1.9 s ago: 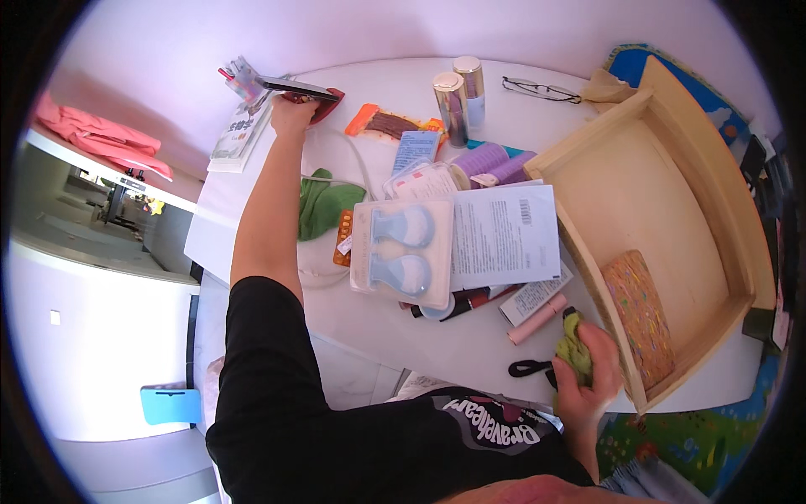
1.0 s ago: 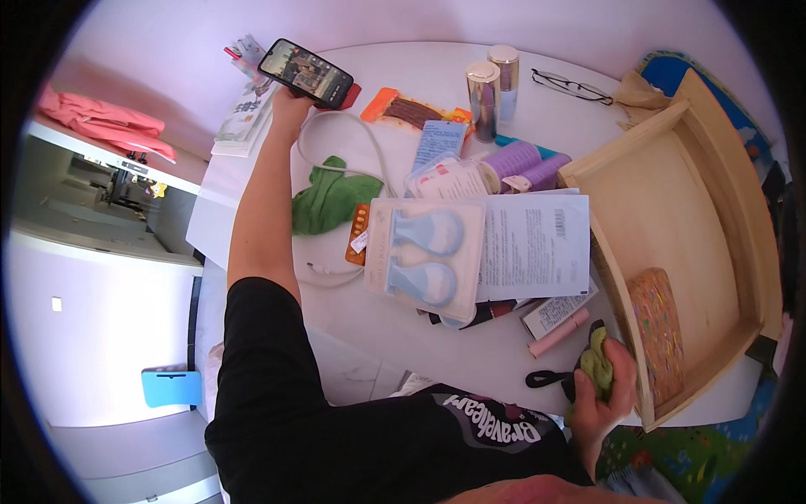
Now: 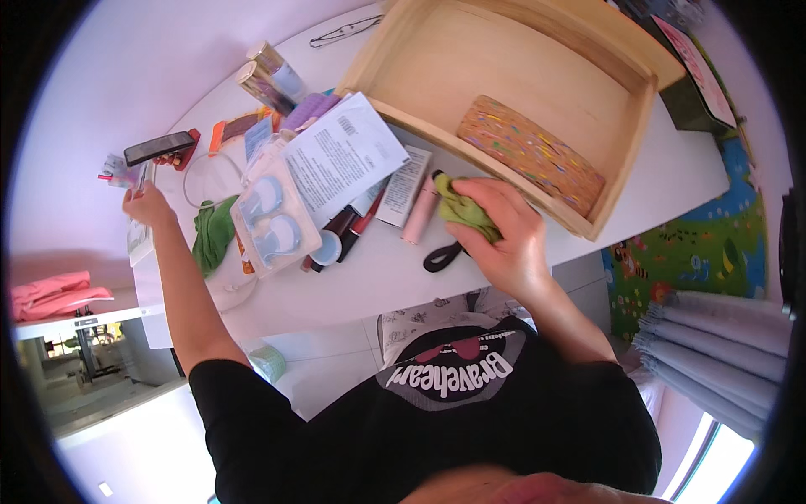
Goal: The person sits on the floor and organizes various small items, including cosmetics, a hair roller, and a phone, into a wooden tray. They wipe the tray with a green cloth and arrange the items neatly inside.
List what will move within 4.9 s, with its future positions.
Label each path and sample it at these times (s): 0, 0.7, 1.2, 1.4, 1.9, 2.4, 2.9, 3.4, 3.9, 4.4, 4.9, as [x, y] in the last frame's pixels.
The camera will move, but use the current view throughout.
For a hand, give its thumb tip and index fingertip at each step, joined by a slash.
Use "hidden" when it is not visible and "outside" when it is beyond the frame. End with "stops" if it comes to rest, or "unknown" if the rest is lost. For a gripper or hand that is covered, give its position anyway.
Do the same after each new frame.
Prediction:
green cleaning cloth with black trim: [463, 209] [453, 210] [454, 208] [454, 208] [458, 201] [535, 239] [560, 236] [453, 329] [516, 305] [528, 350] [662, 111]
speckled cork glasses case: [531, 154] [542, 152] [534, 147] [530, 143] [529, 154] [414, 302] [427, 376] [387, 324] [438, 338] [403, 296] [404, 259]
left hand: [144, 182]/[127, 195] [514, 136]/[486, 78] [514, 135]/[476, 87] [511, 111]/[481, 72] [501, 160]/[486, 63] [409, 263]/[333, 276] [410, 344]/[333, 346] [352, 342]/[391, 274] [402, 339]/[388, 299] [349, 280]/[329, 257] [337, 244]/[313, 236]
right hand: [453, 226]/[461, 187] [443, 223]/[450, 187] [444, 222]/[450, 184] [444, 222]/[451, 185] [445, 214]/[452, 178] [518, 232]/[556, 196] [551, 210]/[561, 176] [451, 335]/[446, 336] [500, 309]/[496, 314] [507, 345]/[531, 310] [685, 71]/[682, 41]

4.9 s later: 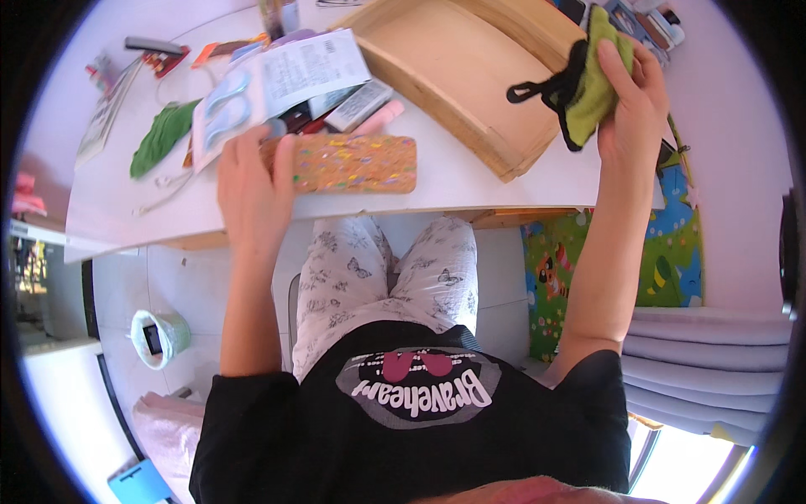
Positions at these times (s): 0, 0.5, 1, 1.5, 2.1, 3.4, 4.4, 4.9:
green cleaning cloth with black trim: [589, 81] [499, 58] [494, 55] [375, 51] [476, 39] [470, 35] [498, 64] [440, 52]
speckled cork glasses case: [343, 164] [371, 183] [372, 156] stops
wooden drawer tray: [466, 69] [466, 69] [466, 69] [466, 69] [451, 54] [459, 63] [461, 66] [465, 68]
left hand: [285, 141]/[266, 132] [333, 171]/[322, 153] [412, 156]/[419, 105] [442, 162]/[453, 107] [432, 131]/[450, 97] [425, 121]/[430, 104] [423, 110]/[423, 102] [423, 114]/[425, 107]
right hand: [608, 46]/[613, 36] [508, 66]/[502, 39] [508, 63]/[489, 44] [401, 63]/[369, 55] [508, 46]/[477, 31] [506, 50]/[484, 40] [515, 74]/[521, 66] [474, 80]/[440, 54]

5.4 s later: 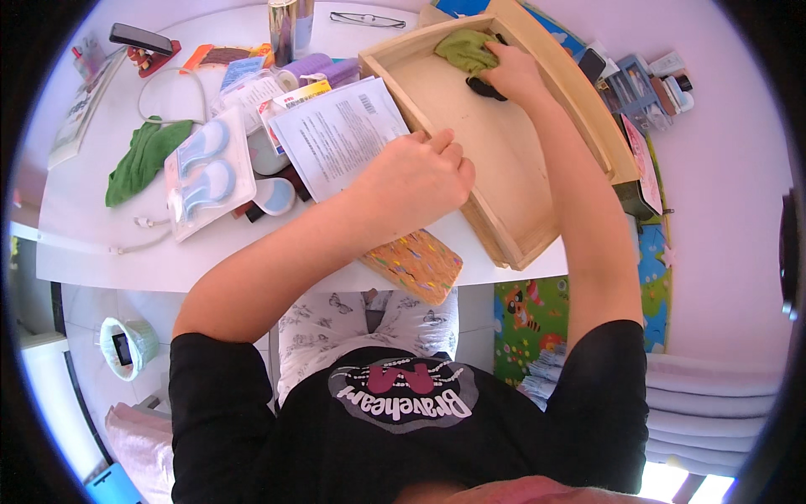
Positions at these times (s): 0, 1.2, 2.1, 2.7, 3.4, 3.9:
green cleaning cloth with black trim: [469, 54] [524, 203] [542, 152] [510, 154] [502, 18] [489, 16]
wooden drawer tray: [495, 136] [492, 134] [494, 132] [496, 132] [497, 131] [497, 119]
right hand: [485, 72]/[477, 49] [551, 191]/[530, 194] [561, 164]/[554, 146] [523, 168]/[512, 137] [516, 43]/[516, 15] [500, 37]/[500, 30]

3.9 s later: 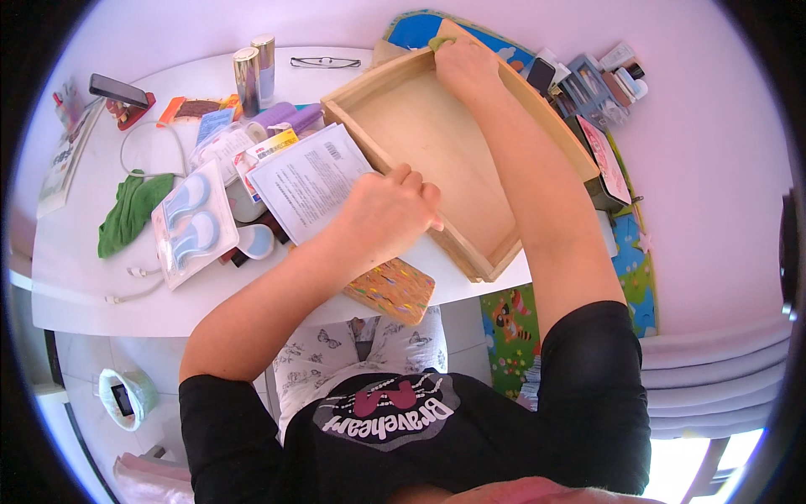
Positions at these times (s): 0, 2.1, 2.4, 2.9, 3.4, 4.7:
green cleaning cloth with black trim: [441, 44] [512, 194] [367, 97] [395, 139] [459, 242] [342, 94]
wooden drawer tray: [453, 145] [456, 155] [464, 158] [456, 164] [458, 156] [452, 153]
left hand: [431, 216]/[412, 205] [426, 204]/[408, 186] [416, 191]/[394, 176] [396, 184]/[391, 180] [384, 178]/[380, 170] [399, 186]/[399, 172]
right hand: [453, 63]/[452, 56] [533, 207]/[519, 166] [406, 102]/[372, 82] [426, 136]/[390, 127] [491, 252]/[459, 251] [365, 105]/[335, 100]

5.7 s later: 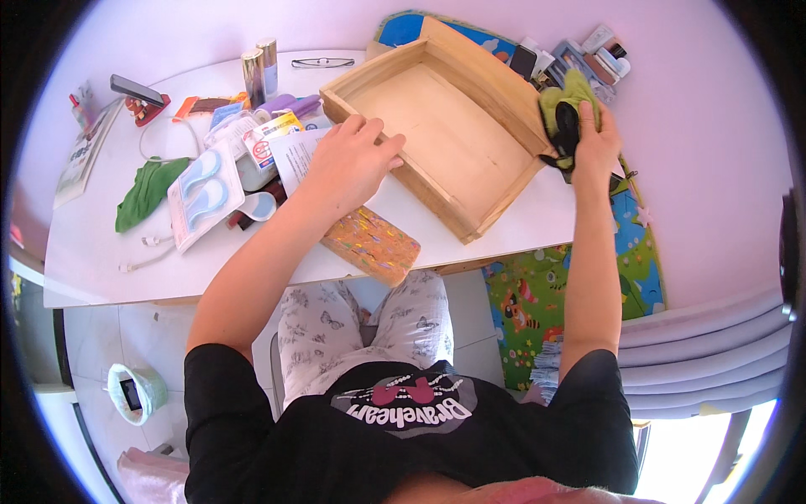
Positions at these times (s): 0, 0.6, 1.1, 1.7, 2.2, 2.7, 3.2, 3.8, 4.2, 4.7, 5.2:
green cleaning cloth with black trim: [567, 113] [496, 70] [440, 28] [540, 90] [566, 173] [534, 174] [548, 198] stops
speckled cork glasses case: [368, 242] [368, 242] [368, 242] [368, 242] [368, 242] [368, 242] [368, 242] [373, 244] [404, 265] [438, 286] [508, 136]
wooden drawer tray: [443, 129] [433, 123] [428, 124] [443, 134] [449, 134] [456, 145] [448, 134] [462, 140] stops
white printed mask sachets: [298, 156] [298, 156] [298, 156] [298, 156] [298, 156] [298, 156] [298, 156] [330, 160] [386, 219] stops
left hand: [393, 161]/[391, 144] [411, 177]/[397, 149] [412, 175]/[396, 149] [405, 164]/[392, 148] [403, 162]/[386, 144] [405, 162]/[387, 143] [398, 161]/[384, 139] [373, 181]/[371, 174] [372, 273]/[380, 214] [388, 299]/[397, 224] [491, 163]/[457, 113]
right hand: [579, 101]/[580, 96] [495, 54]/[501, 54] [428, 23]/[431, 13] [544, 92]/[537, 75] [568, 162]/[577, 154] [528, 174]/[546, 164] [528, 222]/[558, 208] [377, 265]/[392, 218] [411, 281]/[427, 238] [458, 297]/[465, 247] [540, 167]/[534, 163]

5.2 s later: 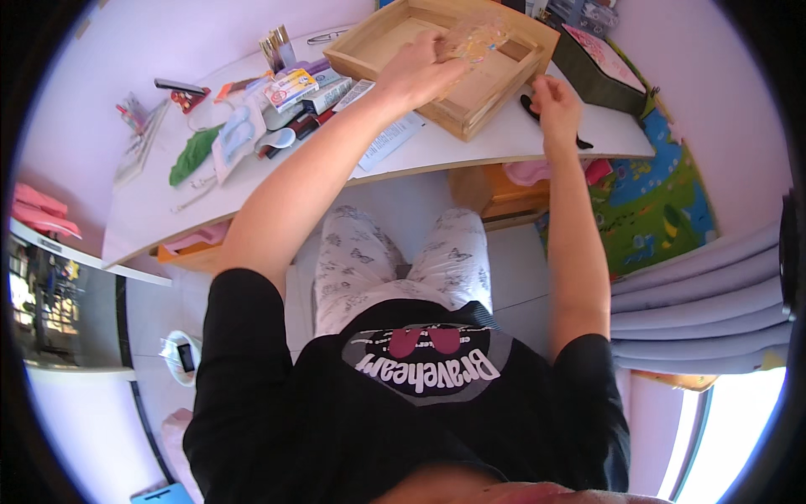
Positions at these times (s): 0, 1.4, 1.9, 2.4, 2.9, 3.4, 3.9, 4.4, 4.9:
speckled cork glasses case: [472, 40] [490, 79] [480, 85] stops
left hand: [466, 68]/[437, 42] [474, 94]/[490, 77] [432, 79]/[438, 60] [376, 112]/[361, 96] [375, 101]/[371, 96] [359, 86]/[354, 81] [296, 106]/[287, 83] [303, 96]/[291, 81] [337, 116]/[324, 100]
right hand: [537, 79]/[535, 79] [513, 102]/[516, 103] [524, 88]/[525, 92] [525, 89]/[522, 103] [526, 99]/[522, 113] [532, 101]/[524, 115] [531, 105]/[525, 115] [529, 112]/[527, 117] [530, 113]/[528, 117]

